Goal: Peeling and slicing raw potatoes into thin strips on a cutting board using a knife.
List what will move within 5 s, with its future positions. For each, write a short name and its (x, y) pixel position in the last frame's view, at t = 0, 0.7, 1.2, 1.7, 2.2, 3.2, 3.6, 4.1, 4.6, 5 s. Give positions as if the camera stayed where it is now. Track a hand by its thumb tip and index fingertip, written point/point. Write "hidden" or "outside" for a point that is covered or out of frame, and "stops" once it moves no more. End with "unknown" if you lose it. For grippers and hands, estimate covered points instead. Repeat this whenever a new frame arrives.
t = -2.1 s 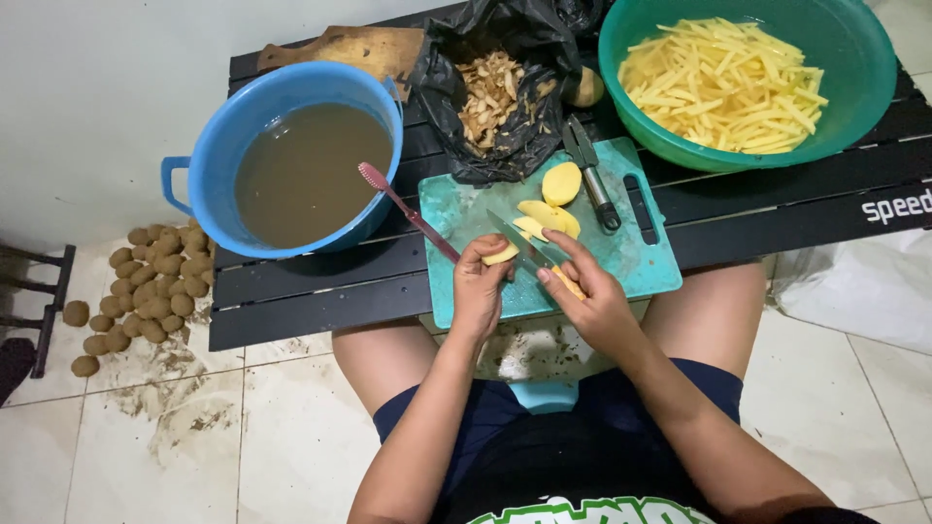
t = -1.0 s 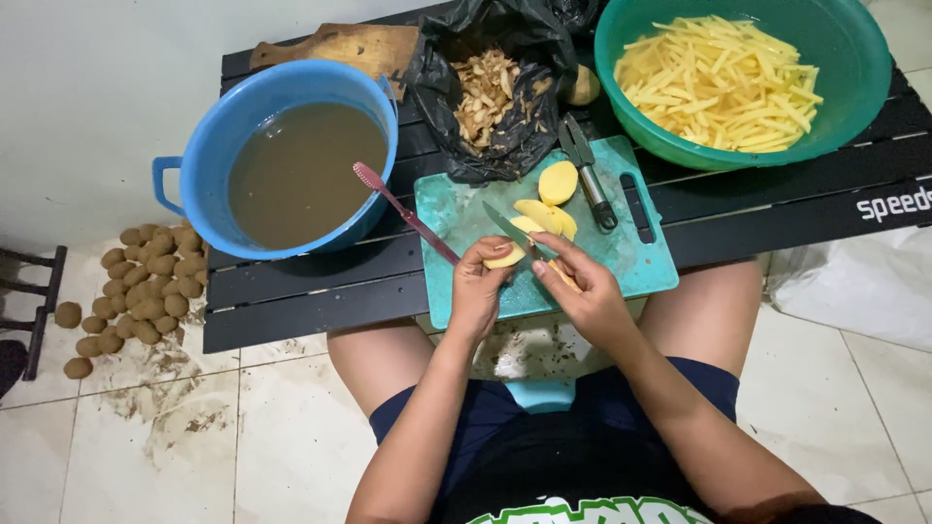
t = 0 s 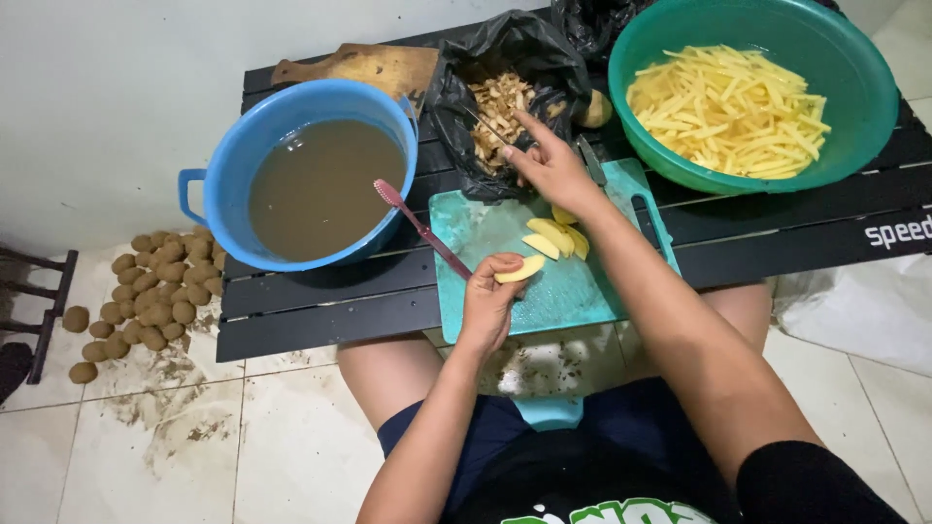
knife with orange handle: (502, 143) (534, 96) (529, 96) (560, 238) (570, 255) (546, 263) (564, 279) (571, 277) (554, 266) (567, 281)
peeled potato slice: (520, 269) (523, 268) (522, 267) (503, 251) (527, 271) (522, 266) stops
left hand: (533, 275)/(516, 272) (536, 277)/(519, 271) (535, 274)/(518, 269) (494, 256)/(495, 255) (533, 273)/(520, 270) (538, 291)/(517, 264) stops
right hand: (508, 155)/(514, 115) (527, 129)/(527, 122) (523, 130)/(534, 127) (562, 250)/(570, 236) (591, 283)/(599, 269) (573, 275)/(558, 270) (593, 297)/(564, 275) (588, 291)/(577, 278) (570, 284)/(552, 267) (593, 300)/(568, 282)

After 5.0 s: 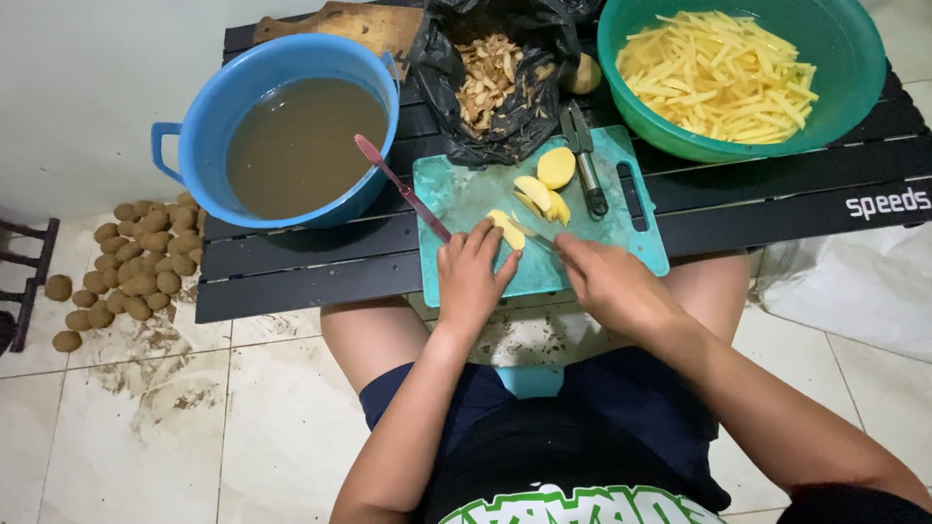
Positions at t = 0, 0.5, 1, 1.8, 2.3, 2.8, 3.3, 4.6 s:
knife with orange handle: (550, 245) (558, 240) (527, 224) (573, 265) (526, 225) (532, 237) (565, 266) (530, 234)
right hand: (575, 262)/(551, 246) (581, 256)/(570, 237) (541, 239)/(533, 231) (602, 278)/(580, 259) (545, 245)/(532, 223) (550, 250)/(534, 234) (589, 286)/(567, 262) (549, 251)/(530, 229)

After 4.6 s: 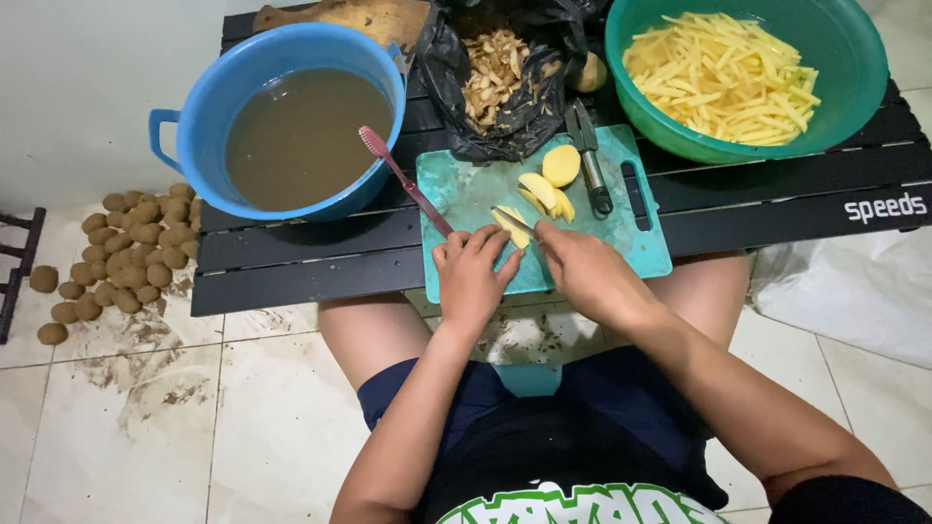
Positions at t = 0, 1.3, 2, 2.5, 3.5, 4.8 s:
knife with orange handle: (533, 233) (547, 262) (582, 290) (564, 279) (603, 257) (604, 233)
peeled potato slice: (513, 226) (514, 229) (514, 231) (515, 236) (516, 241) (548, 190)
left hand: (521, 253)/(508, 235) (502, 227)/(497, 233) (494, 228)/(489, 234) (499, 245)/(493, 238) (506, 253)/(511, 221) (564, 208)/(547, 179)
right hand: (552, 250)/(533, 228) (561, 282)/(555, 258) (599, 316)/(593, 299) (581, 304)/(571, 283) (635, 261)/(626, 253) (636, 253)/(629, 235)

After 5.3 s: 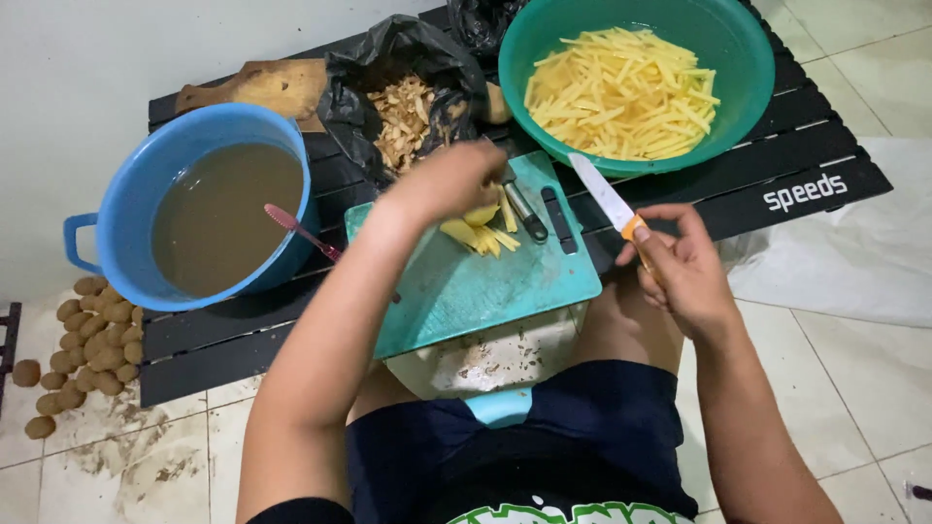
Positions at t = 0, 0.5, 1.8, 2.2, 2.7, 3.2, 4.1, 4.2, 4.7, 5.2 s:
knife with orange handle: (615, 208) (594, 236) (576, 235) (582, 233) (580, 233) (580, 233) (580, 233) (580, 231) (578, 232) (499, 284)
peeled potato slice: (495, 234) (495, 234) (504, 236) (552, 92) hidden hidden hidden hidden hidden hidden
black and steel vegetable peeler: (520, 201) (520, 201) (520, 201) (520, 201) (520, 201) (520, 201) (540, 209) (514, 194) stops
left hand: (495, 194)/(501, 175) (495, 196)/(478, 194) (501, 265)/(499, 246) (543, 117)/(537, 113) (538, 115)/(536, 107) (497, 234)/(511, 204) (529, 193)/(528, 186) (549, 159)/(541, 152) (540, 102)/(551, 59) (419, 268)/(427, 240)
right hand: (647, 229)/(647, 210) (605, 259)/(613, 246) (577, 260)/(590, 241) (583, 261)/(594, 242) (582, 262)/(594, 244) (581, 255)/(593, 242) (585, 256)/(596, 244) (585, 257)/(595, 243) (583, 259)/(592, 245) (513, 311)/(517, 289)

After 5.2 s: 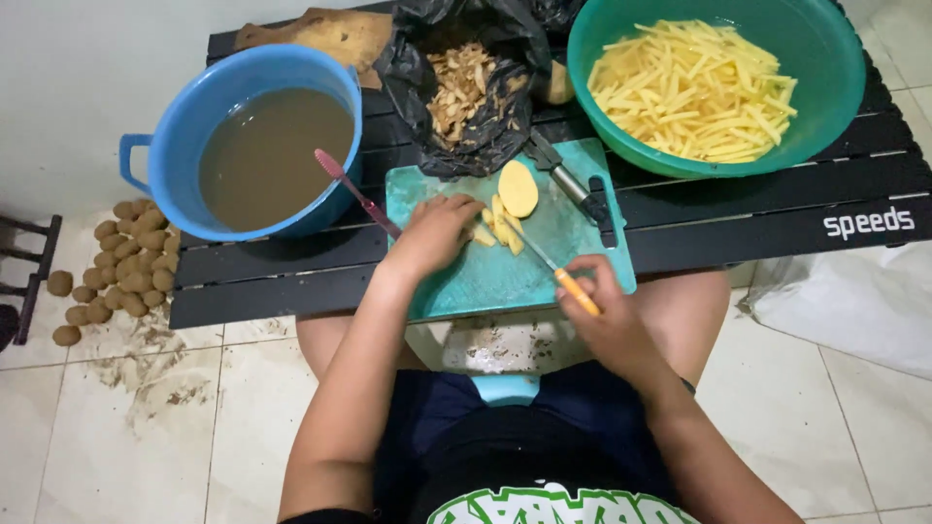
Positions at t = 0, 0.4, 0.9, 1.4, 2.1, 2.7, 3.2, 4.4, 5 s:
knife with orange handle: (550, 265) (523, 275) (535, 276) (524, 279) (511, 290) (497, 307) (496, 306) stops
peeled potato slice: (482, 233) (475, 234) (477, 238) (472, 247) stops
left hand: (468, 237)/(480, 211) (465, 244)/(468, 223) (469, 246)/(468, 224) (474, 269)/(466, 253) (469, 263)/(470, 257) (466, 268)/(464, 263) stops
right hand: (560, 294)/(568, 273) (536, 302)/(544, 284) (547, 299)/(553, 281) (536, 306)/(544, 294) (524, 315)/(532, 304) (505, 338)/(513, 327) (503, 336)/(510, 327) (502, 329)/(507, 324) (504, 326)/(506, 326)

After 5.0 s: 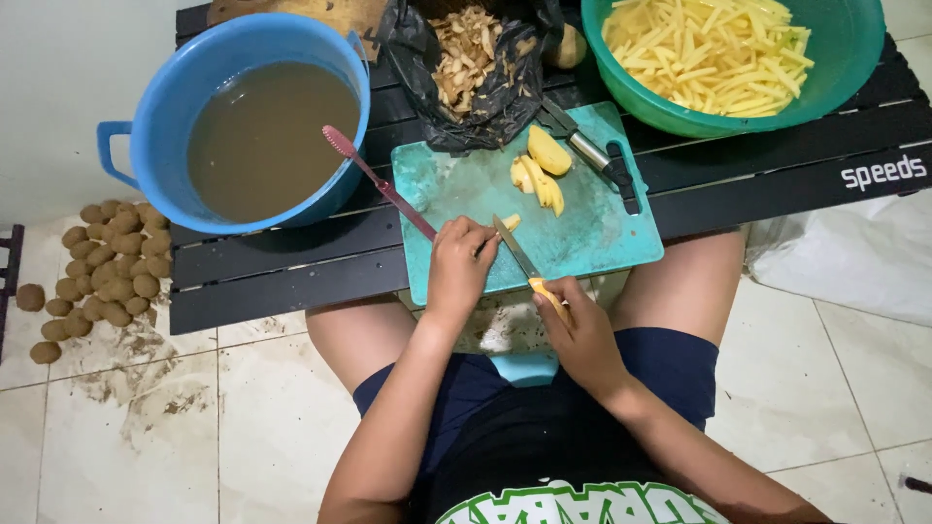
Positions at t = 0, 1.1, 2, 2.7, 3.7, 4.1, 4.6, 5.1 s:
knife with orange handle: (529, 269) (525, 257) (525, 252) (545, 198) (544, 174) (538, 181) (512, 242) (513, 244)
peeled potato slice: (507, 224) (508, 219) (508, 222) (521, 239) (510, 230) (488, 219) (473, 206) (474, 206)
left hand: (498, 239)/(495, 237) (497, 232)/(496, 229) (501, 237)/(500, 233) (502, 241)/(510, 231) (504, 248)/(501, 239) (499, 223)/(491, 219) (478, 214)/(471, 219) (482, 215)/(478, 218)
right hand: (542, 296)/(543, 296) (530, 283)/(536, 278) (530, 277)/(536, 271) (551, 231)/(567, 214) (527, 227)/(564, 177) (520, 236)/(557, 184) (526, 265)/(534, 219) (529, 273)/(539, 220)

